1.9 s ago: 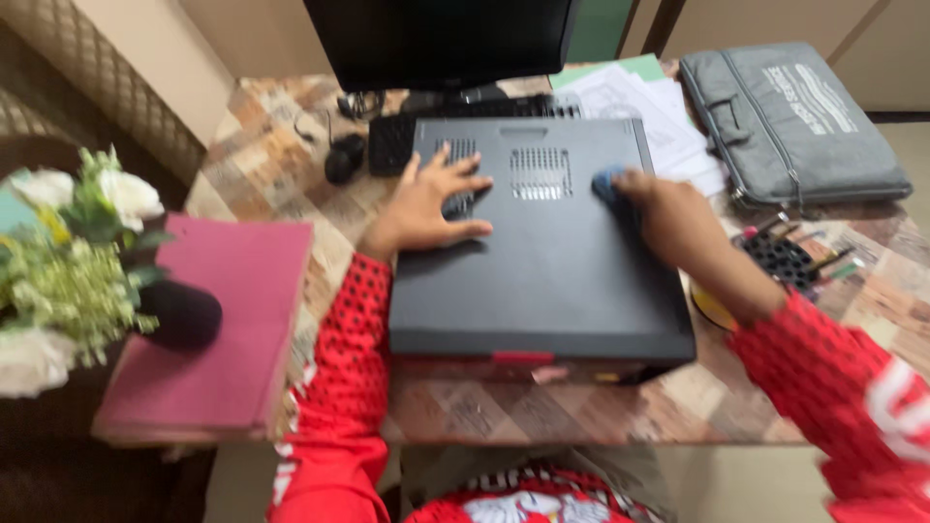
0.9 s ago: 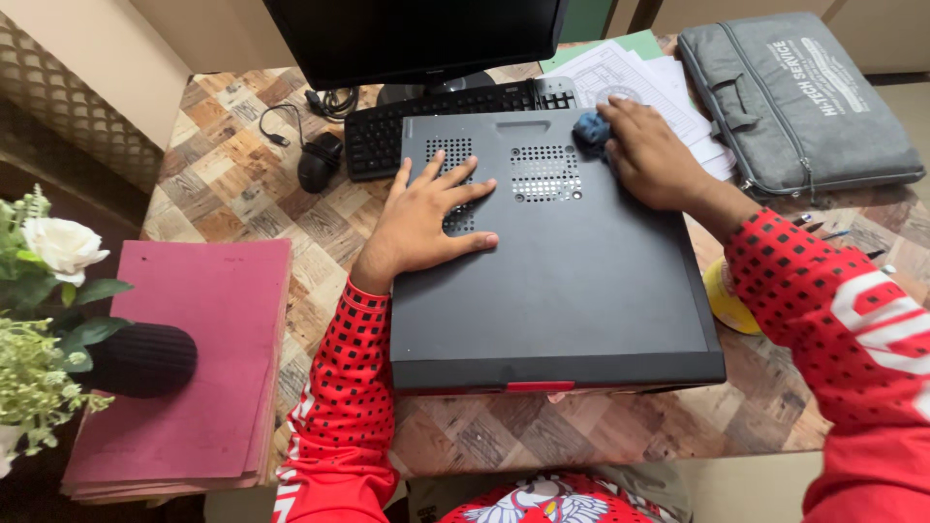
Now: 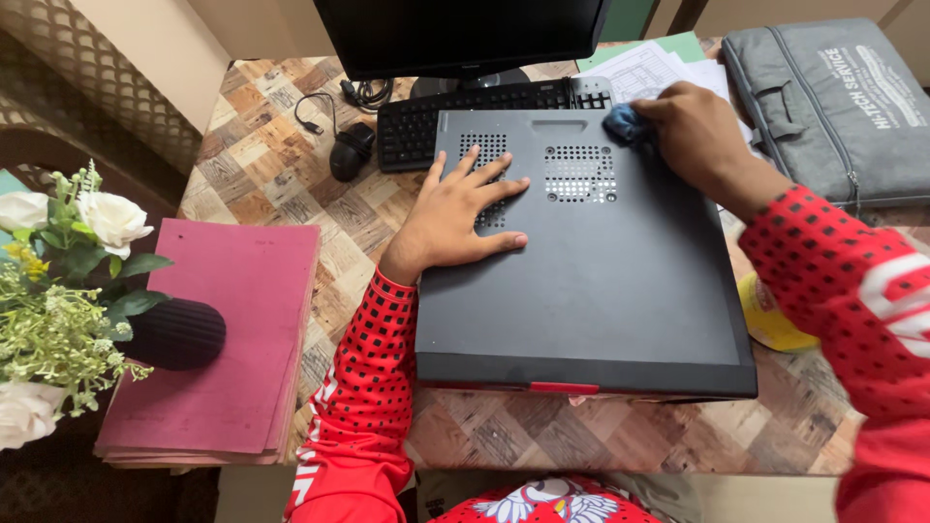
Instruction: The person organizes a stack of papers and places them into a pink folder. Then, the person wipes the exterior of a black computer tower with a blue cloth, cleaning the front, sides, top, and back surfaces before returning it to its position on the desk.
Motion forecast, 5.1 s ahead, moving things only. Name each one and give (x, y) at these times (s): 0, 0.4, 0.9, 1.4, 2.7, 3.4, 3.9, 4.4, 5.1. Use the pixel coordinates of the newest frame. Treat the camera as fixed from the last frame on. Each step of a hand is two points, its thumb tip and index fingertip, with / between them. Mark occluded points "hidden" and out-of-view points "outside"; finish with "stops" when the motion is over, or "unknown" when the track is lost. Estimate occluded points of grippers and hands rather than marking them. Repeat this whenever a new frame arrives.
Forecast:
blue cloth: (625, 123) (589, 136) (580, 129) (502, 131) (488, 217) (444, 275) (437, 319) (463, 291) (510, 126)
left hand: (526, 249)/(524, 186) (524, 251)/(501, 157) (532, 246)/(461, 127) (449, 177)/(414, 125) (401, 163)/(455, 132) (447, 187)/(474, 151) (444, 189)/(463, 141) (450, 187)/(471, 142) (448, 184)/(447, 131)
right hand: (647, 124)/(625, 113) (622, 139)/(580, 121) (604, 133)/(570, 120) (519, 132)/(499, 120) (451, 272)/(433, 252) (450, 344)/(425, 333) (456, 391)/(431, 380) (471, 356)/(450, 339) (491, 180)/(480, 153)

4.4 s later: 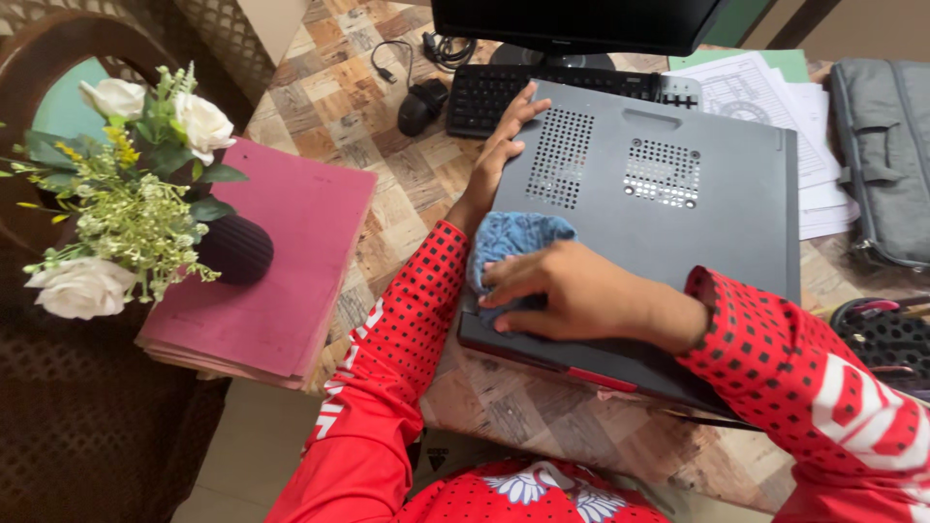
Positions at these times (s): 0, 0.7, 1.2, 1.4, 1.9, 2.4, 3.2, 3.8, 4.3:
blue cloth: (516, 248) (597, 92) (570, 84) (563, 77) (561, 253) (538, 280) (708, 391) (691, 273) (648, 151)
left hand: (516, 145)/(547, 103) (515, 141)/(525, 87) (510, 142)/(522, 91) (501, 129)/(518, 89) (516, 131)/(527, 85) (527, 141)/(531, 87) (544, 300)/(527, 257) (549, 300)/(535, 243) (544, 294)/(530, 236)
right hand: (511, 314)/(493, 293) (562, 145)/(556, 116) (542, 133)/(544, 91) (525, 123)/(526, 80) (531, 313)/(511, 264) (494, 344)/(476, 289) (649, 382)/(626, 302) (617, 281)/(609, 218) (602, 190)/(591, 133)

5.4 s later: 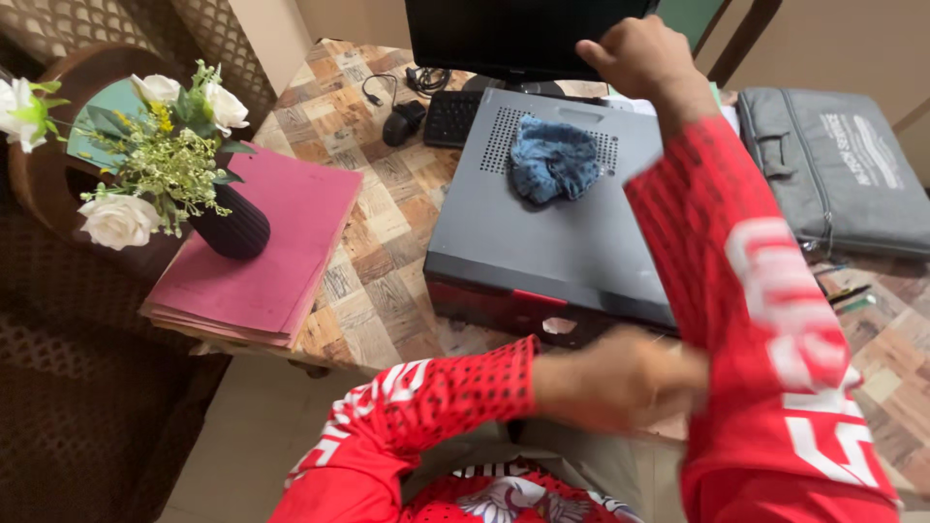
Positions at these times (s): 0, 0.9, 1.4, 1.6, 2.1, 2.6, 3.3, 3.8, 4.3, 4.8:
blue cloth: (554, 158) (554, 158) (554, 158) (554, 158) (557, 199) (565, 224) (649, 211) (651, 183) (580, 162) (699, 268)
left hand: (696, 414)/(701, 401) (466, 78)/(462, 90) (491, 22)/(478, 32) (515, 114)/(510, 107) (524, 224)/(510, 179) (523, 221)/(509, 179) (523, 223)/(508, 181) (529, 227)/(513, 183) (536, 222)/(512, 175) (543, 227)/(503, 167)
right hand: (590, 43)/(614, 57) (403, 266)/(412, 251) (467, 487)/(462, 482) (505, 222)/(505, 201) (553, 230)/(552, 189) (557, 268)/(552, 220) (643, 251)/(633, 208) (642, 222)/(639, 181) (576, 215)/(554, 179) (673, 290)/(693, 257)

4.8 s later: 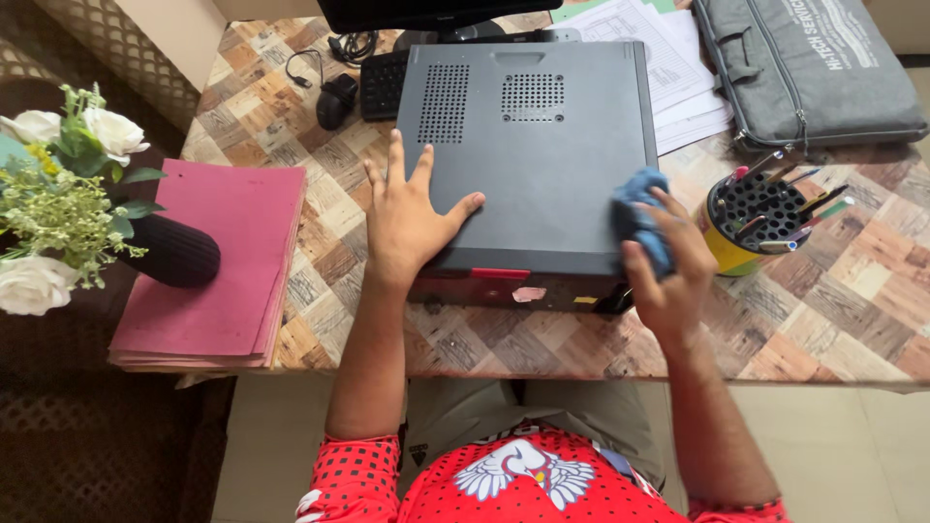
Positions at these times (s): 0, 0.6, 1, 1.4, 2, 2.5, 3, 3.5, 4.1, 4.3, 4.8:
blue cloth: (644, 215) (679, 232) (558, 270) (559, 261) (460, 267) (404, 251) (476, 269) (639, 245) (622, 225) (644, 203) (659, 161)
black computer tower: (523, 171) (523, 171) (523, 171) (523, 171) (523, 171) (523, 171) (523, 171) (523, 171) (523, 171) (523, 171) (541, 181)
left hand: (482, 201)/(428, 143) (476, 232)/(430, 164) (481, 223)/(430, 159) (464, 205)/(430, 163) (366, 166)/(401, 143) (374, 193)/(406, 167) (415, 237)/(432, 200) (455, 233)/(428, 184) (451, 234)/(410, 177) (448, 220)/(395, 163) (445, 147)/(449, 136)
right hand: (625, 242)/(640, 202) (647, 259)/(670, 226) (516, 307)/(540, 264) (537, 281)/(542, 254) (446, 293)/(445, 267) (403, 292)/(389, 259) (494, 285)/(492, 258) (653, 240)/(654, 231) (616, 233)/(621, 217) (647, 205)/(647, 182) (633, 150)/(646, 149)

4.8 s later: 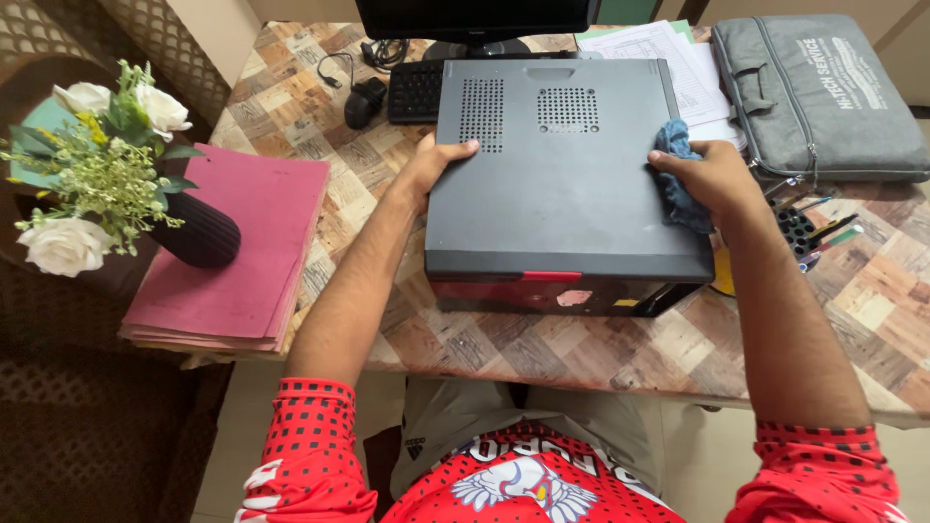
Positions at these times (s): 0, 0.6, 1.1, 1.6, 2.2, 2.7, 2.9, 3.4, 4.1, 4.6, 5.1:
blue cloth: (679, 171) (698, 133) (699, 190) (718, 198) (631, 23) (520, 39) (590, 17) (562, 11) outside outside outside
black computer tower: (564, 183) (539, 135) (551, 135) (570, 137) (561, 149) (557, 145) (550, 144) (544, 146) (537, 156) (538, 156) (547, 161)
left hand: (473, 144)/(475, 136) (424, 138)/(365, 42) (447, 197)/(402, 136) (465, 199)/(388, 146) (463, 125)/(398, 78) stops
right hand: (654, 159)/(665, 161) (657, 153)/(756, 56) (645, 205)/(754, 140) (685, 191)/(755, 159) (605, 11)/outside (532, 82)/(532, 20) (572, 38)/outside (544, 32)/(550, 17) (567, 19)/(584, 37) (554, 16)/(570, 31) (553, 22)/(569, 35)

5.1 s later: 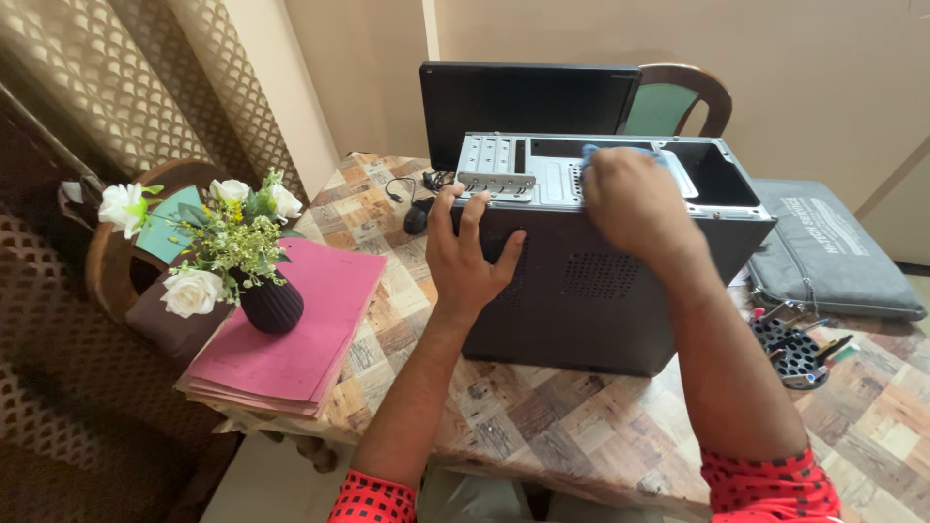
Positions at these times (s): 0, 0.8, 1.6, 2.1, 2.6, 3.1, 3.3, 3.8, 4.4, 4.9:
blue cloth: (618, 154) (546, 196) (484, 146) (512, 142) (549, 137) (644, 130) (683, 127) (756, 165) (755, 219) (653, 229)
black computer tower: (589, 250) (593, 243) (575, 249) (575, 250) (582, 249) (580, 241) (586, 242) (586, 239) (584, 237) (596, 230)
left hand: (523, 227)/(484, 193) (510, 229)/(460, 193) (513, 228)/(456, 194) (512, 230)/(455, 195) (514, 230)/(460, 195) (509, 229)/(454, 194) (512, 230)/(458, 195) (513, 228)/(458, 193) (512, 228)/(456, 191) (483, 231)/(462, 189)
right hand: (592, 165)/(602, 174) (504, 226)/(503, 201) (480, 142)/(465, 131) (509, 135)/(494, 126) (565, 126)/(542, 124) (638, 125)/(613, 124) (673, 114)/(655, 116) (738, 141)/(721, 133) (720, 243)/(761, 219) (601, 252)/(621, 224)

